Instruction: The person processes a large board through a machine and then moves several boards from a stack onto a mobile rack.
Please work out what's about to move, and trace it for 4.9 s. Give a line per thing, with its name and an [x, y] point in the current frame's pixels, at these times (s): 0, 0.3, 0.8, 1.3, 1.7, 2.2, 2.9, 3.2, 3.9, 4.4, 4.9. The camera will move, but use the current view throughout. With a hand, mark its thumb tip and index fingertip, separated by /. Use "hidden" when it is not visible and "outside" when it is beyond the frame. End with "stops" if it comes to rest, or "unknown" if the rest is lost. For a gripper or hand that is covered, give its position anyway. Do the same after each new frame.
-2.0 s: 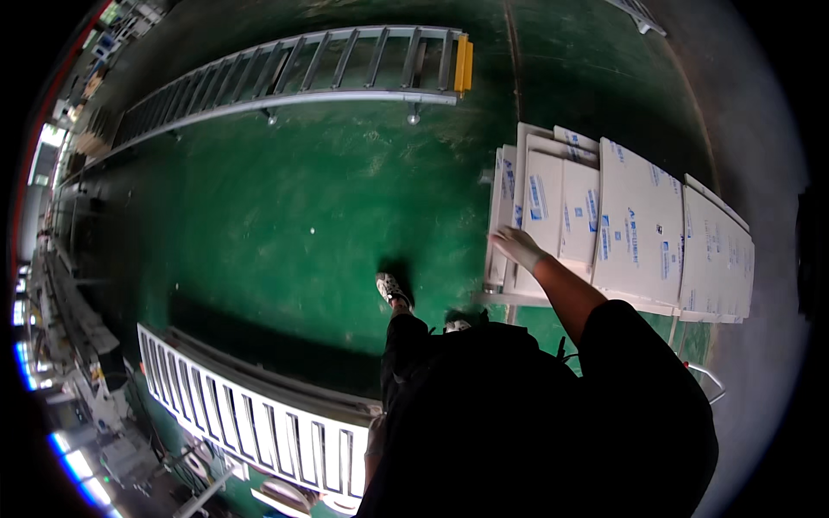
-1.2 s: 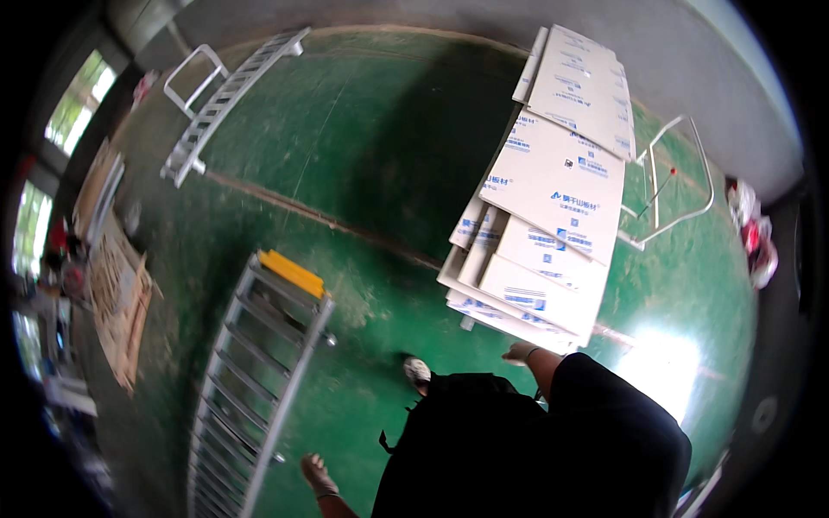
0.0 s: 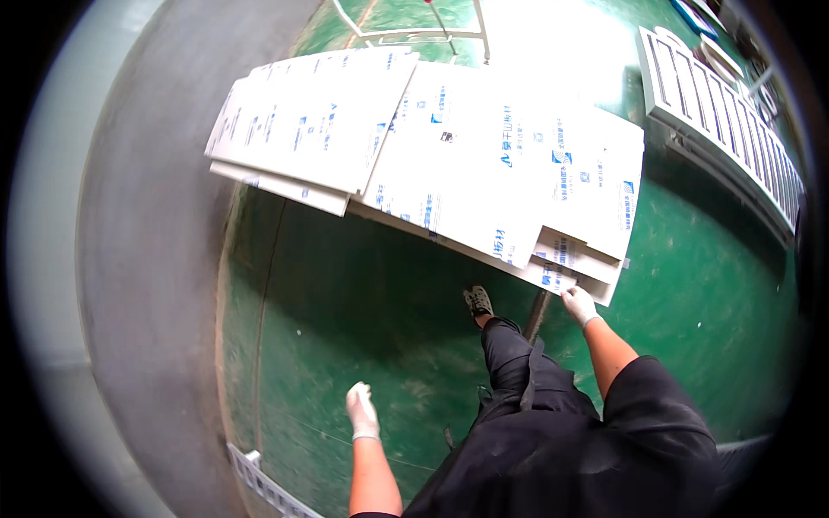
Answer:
roller cart with white handle: [414, 32] [414, 32] [426, 33] [378, 29] [370, 32] [452, 48] [457, 49] [460, 49] [431, 29] [434, 31] [450, 32]
left hand: [365, 385]/[366, 382] [355, 255]/[353, 248] [382, 142]/[371, 117] [388, 146]/[376, 119] [391, 145]/[378, 121] [396, 138]/[383, 115] [395, 135]/[381, 112] [393, 136]/[380, 112] [384, 140]/[373, 114] [380, 137]/[372, 112] [378, 133]/[371, 112]
right hand: [561, 289]/[565, 291] [493, 215]/[503, 210] [499, 192]/[525, 179] [508, 191]/[531, 176] [508, 189]/[531, 175] [515, 187]/[535, 172] [517, 187]/[535, 172] [515, 187]/[534, 172] [501, 186]/[527, 175] [498, 179]/[522, 168] [497, 177]/[520, 169]

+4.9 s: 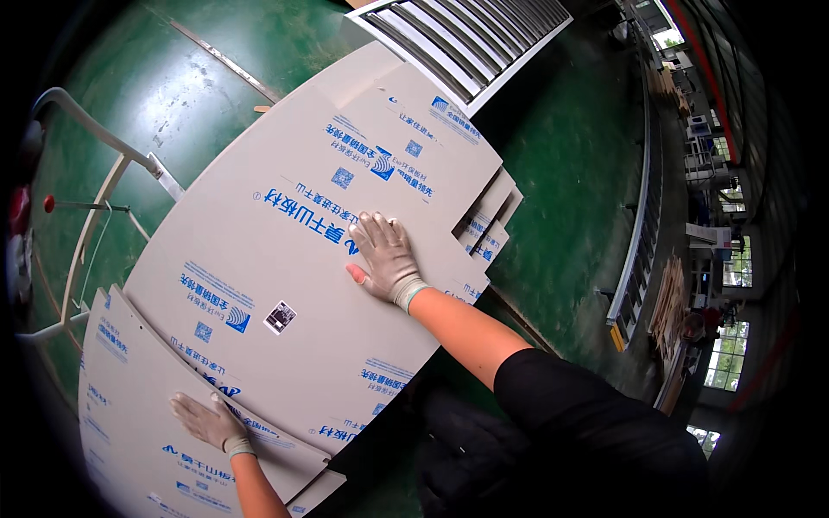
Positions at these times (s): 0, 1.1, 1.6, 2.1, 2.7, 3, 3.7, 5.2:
stack of white boards with blue print: [259, 317] [252, 321] [247, 320] [250, 326] [256, 324] [253, 336] [263, 382] [217, 410]
roller cart with white handle: [104, 197] [97, 205] [88, 218] [87, 227] [86, 239] [85, 250] [78, 408] [78, 442]
left hand: [209, 395]/[175, 394] [217, 403]/[183, 399] [251, 413]/[212, 413] [252, 417]/[218, 419] [248, 414]/[214, 416] [255, 415]/[218, 414] [269, 403]/[227, 397] outside/[197, 515]
right hand: [353, 264]/[356, 225] [359, 266]/[360, 227] [359, 265]/[358, 225] [359, 267]/[357, 227] [358, 263]/[357, 224] [353, 266]/[352, 225] [362, 237]/[360, 205] [339, 465]/[351, 455]

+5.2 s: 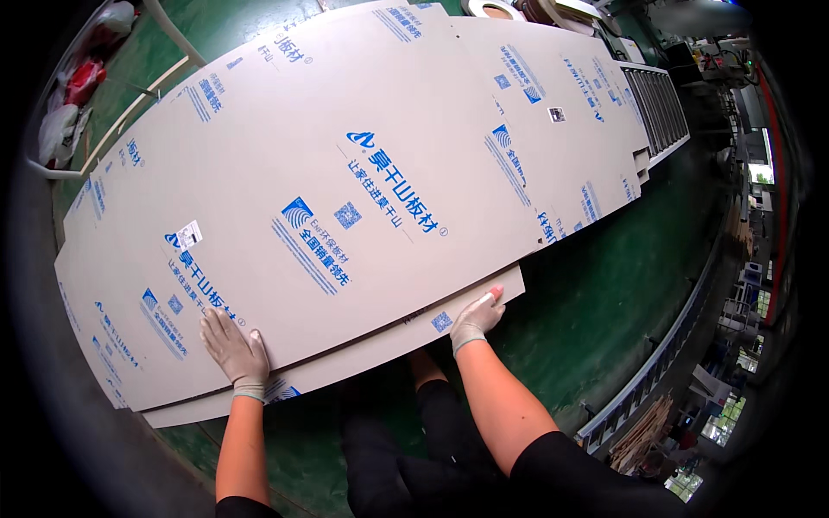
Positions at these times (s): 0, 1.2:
stack of white boards with blue print: [434, 155] [281, 253]
left hand: [251, 335]/[216, 311] [288, 325]/[264, 290]
right hand: [501, 285]/[494, 295] [506, 277]/[524, 277]

